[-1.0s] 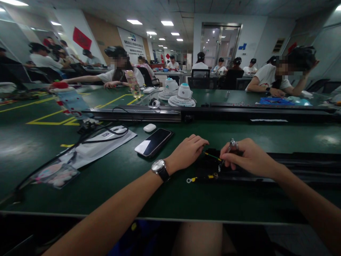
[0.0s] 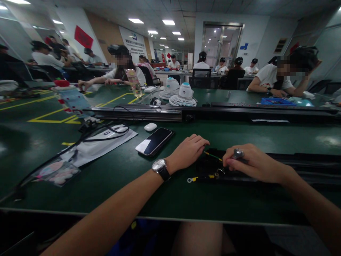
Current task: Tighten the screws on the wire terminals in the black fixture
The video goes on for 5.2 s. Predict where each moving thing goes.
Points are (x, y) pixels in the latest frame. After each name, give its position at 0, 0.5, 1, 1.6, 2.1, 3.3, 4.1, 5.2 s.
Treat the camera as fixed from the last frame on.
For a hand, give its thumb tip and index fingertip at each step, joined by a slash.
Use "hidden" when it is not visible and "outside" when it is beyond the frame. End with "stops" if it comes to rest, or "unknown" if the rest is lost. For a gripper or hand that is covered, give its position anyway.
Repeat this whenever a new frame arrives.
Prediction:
silver metal socket wrench: (233, 158) (231, 160) (230, 162) (240, 154) (231, 164) (230, 163) (237, 162) (233, 164)
right hand: (225, 163)/(224, 169) (222, 168)/(221, 170) (222, 169)/(221, 172) (231, 160)/(233, 168) (227, 175)/(226, 175) (221, 171)/(220, 172) (229, 168)/(224, 171) (225, 173)/(222, 173)

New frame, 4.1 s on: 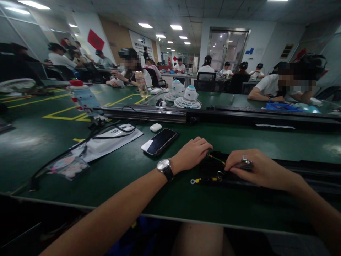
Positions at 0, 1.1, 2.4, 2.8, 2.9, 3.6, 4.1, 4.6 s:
silver metal socket wrench: (241, 165) (237, 166) (238, 170) (239, 164) (240, 162) (239, 169) (235, 162) (238, 163)
left hand: (208, 151)/(213, 150) (208, 152)/(213, 151) (209, 158)/(213, 156) (210, 157)/(214, 155) (209, 154)/(213, 153) (208, 152)/(213, 151) (208, 154)/(212, 153) (209, 158)/(212, 156)
right hand: (233, 171)/(228, 173) (228, 175)/(225, 175) (235, 181)/(230, 179) unknown

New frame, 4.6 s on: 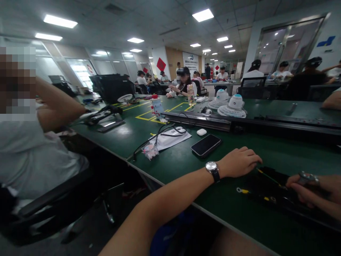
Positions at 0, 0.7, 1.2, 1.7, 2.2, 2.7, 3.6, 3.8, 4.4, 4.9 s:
silver metal socket wrench: (302, 181) (302, 189) (298, 185) (306, 180) (299, 179) (299, 180) (297, 179) (298, 177) (300, 184) (298, 179)
right hand: (295, 188)/(286, 188) (289, 192)/(283, 192) (285, 193)/(285, 196) (289, 187)/(287, 188) (282, 185)/(281, 185) (281, 186)/(280, 186) (281, 186)/(280, 186) (281, 183)/(281, 184) (285, 188)/(279, 189) (285, 184)/(284, 184)

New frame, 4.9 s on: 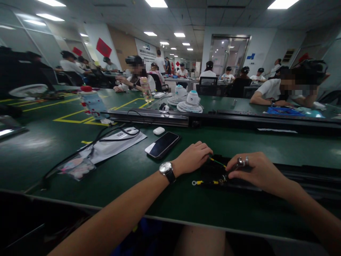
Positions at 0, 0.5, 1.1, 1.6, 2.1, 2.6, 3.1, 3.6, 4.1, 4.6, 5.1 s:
silver metal socket wrench: (237, 166) (239, 173) (238, 165) (241, 169) (236, 162) (234, 158) (233, 156) (231, 158) (232, 162) (233, 163) (234, 164)
left hand: (208, 156)/(213, 156) (209, 156)/(213, 156) (208, 157)/(213, 156) (209, 157)/(213, 156) (176, 138)/(171, 130) (173, 139)/(169, 132) (171, 138)/(170, 130) (172, 138)/(170, 128) (173, 139)/(171, 129) stops
right hand: (229, 174)/(228, 174) (230, 178)/(227, 181) (229, 173)/(229, 171) (230, 174)/(229, 176) (229, 168)/(230, 170) (226, 163)/(227, 165) (225, 162)/(227, 163) (227, 166)/(229, 167) (228, 169)/(229, 168) (228, 170)/(228, 173) (230, 171)/(228, 174)

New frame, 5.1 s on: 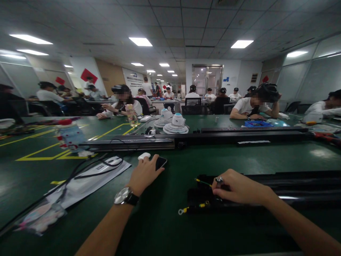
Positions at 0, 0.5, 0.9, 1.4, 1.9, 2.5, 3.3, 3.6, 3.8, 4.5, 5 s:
right hand: (215, 193)/(215, 197) (215, 192)/(216, 197) (214, 191)/(215, 198) (214, 191)/(216, 199) (214, 190)/(218, 199) (214, 195)/(218, 202) (214, 198)/(217, 204) (214, 199)/(216, 203) (214, 198)/(217, 206) (214, 183)/(219, 192) (215, 184)/(218, 192)

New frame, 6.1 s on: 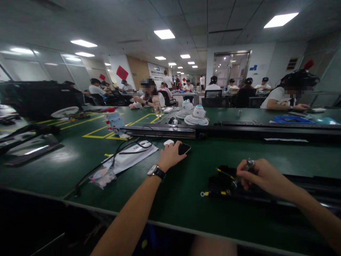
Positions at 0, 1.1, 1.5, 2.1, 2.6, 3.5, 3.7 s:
right hand: (236, 172)/(239, 179) (234, 182)/(234, 185) (241, 181)/(239, 182) (236, 183)/(235, 184) (236, 186)/(236, 185) (237, 180)/(237, 183) (236, 183)/(237, 184)

